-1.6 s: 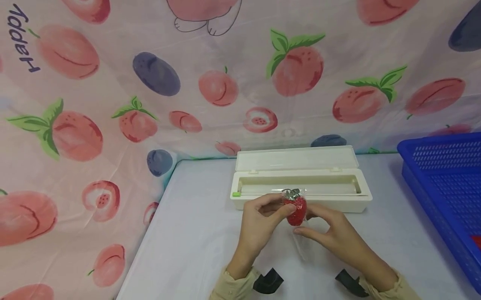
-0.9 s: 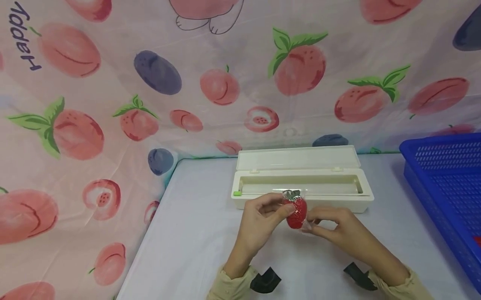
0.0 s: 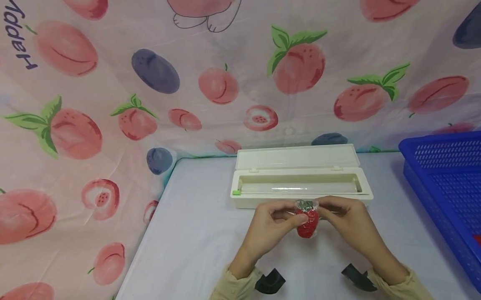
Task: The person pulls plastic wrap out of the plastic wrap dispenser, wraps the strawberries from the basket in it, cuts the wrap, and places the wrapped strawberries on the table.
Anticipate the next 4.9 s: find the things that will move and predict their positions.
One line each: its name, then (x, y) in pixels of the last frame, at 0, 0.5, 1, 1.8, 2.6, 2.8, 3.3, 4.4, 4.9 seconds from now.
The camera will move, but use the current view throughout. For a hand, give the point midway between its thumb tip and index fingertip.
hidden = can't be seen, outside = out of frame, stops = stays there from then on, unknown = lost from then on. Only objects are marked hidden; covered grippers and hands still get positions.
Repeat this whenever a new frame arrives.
plastic-wrapped red strawberry: (306, 221) (303, 217) (302, 213) (297, 210) (301, 206) (301, 207) (297, 209) (232, 216) (215, 216)
left hand: (307, 213) (303, 209) (302, 208) (300, 206) (300, 205) (300, 205) (297, 206) (234, 211) (215, 213)
right hand: (314, 206) (312, 199) (309, 201) (304, 208) (307, 204) (307, 205) (304, 206) (329, 211) (339, 212)

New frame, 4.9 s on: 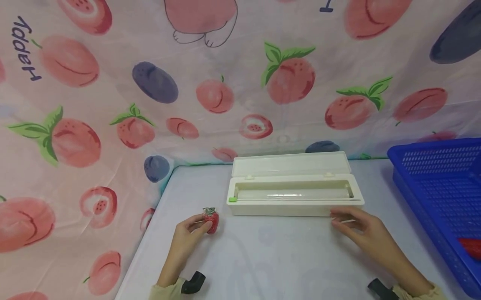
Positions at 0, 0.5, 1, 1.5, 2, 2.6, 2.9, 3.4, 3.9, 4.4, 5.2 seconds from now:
plastic-wrapped red strawberry: (212, 221) (201, 224) stops
left hand: (212, 219) (202, 220) (200, 220) (196, 211) (221, 202) (249, 197) (258, 196) (261, 195) (263, 199) (263, 199) (261, 191)
right hand: (331, 216) (336, 216) (336, 217) (337, 217) (332, 212) (327, 197) (322, 194) (318, 195) (317, 198) (317, 198) (319, 190)

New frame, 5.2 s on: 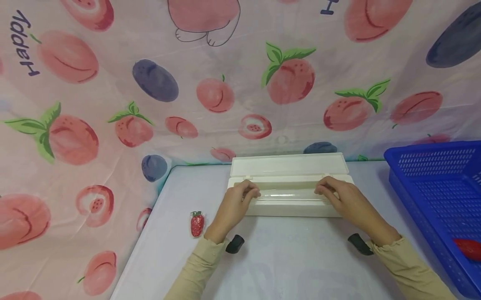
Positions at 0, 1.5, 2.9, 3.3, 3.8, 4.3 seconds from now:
clear plastic wrap sheet: (288, 193) (290, 190) (290, 184) stops
left hand: (260, 190) (248, 188) (238, 172) (235, 172) (230, 170) (225, 173)
right hand: (317, 190) (334, 191) (345, 170) (348, 168) (355, 165) (362, 167)

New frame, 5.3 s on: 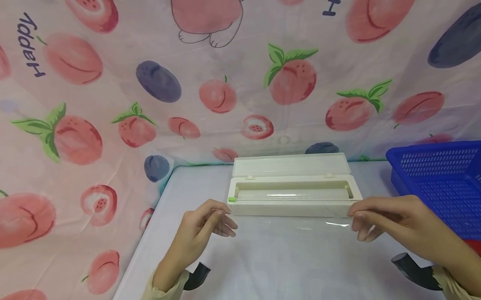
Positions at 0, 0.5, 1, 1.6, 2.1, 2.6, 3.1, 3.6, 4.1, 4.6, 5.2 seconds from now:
clear plastic wrap sheet: (292, 213) (292, 228) (293, 236) (293, 238) (293, 242) (293, 245) (293, 247) (293, 248) stops
left hand: (229, 213) (237, 233) (244, 245) (249, 263) (244, 278) (243, 288) (249, 278) (253, 274) (252, 276) (250, 277) (249, 279)
right hand: (355, 216) (345, 242) (340, 255) (335, 266) (338, 276) (332, 269) (332, 277) (333, 287) (333, 290) (338, 288) (343, 282)

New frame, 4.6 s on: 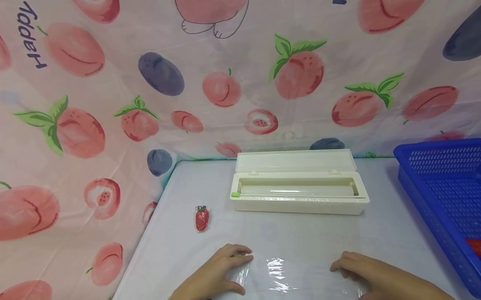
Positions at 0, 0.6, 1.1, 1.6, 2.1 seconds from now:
right hand: (342, 286) (347, 280) (362, 262) (396, 240) (429, 230)

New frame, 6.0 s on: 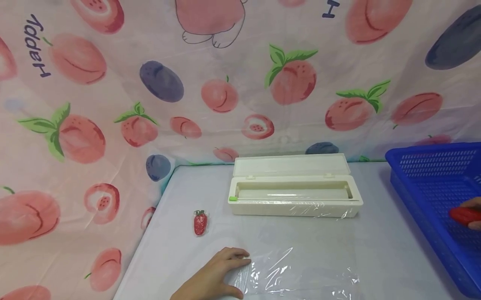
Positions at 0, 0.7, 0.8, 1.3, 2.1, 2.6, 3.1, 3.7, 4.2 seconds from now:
red strawberry with dark green leaves: hidden hidden (442, 210) (407, 210) (363, 221) (337, 232) (315, 241) (295, 260) (291, 266)

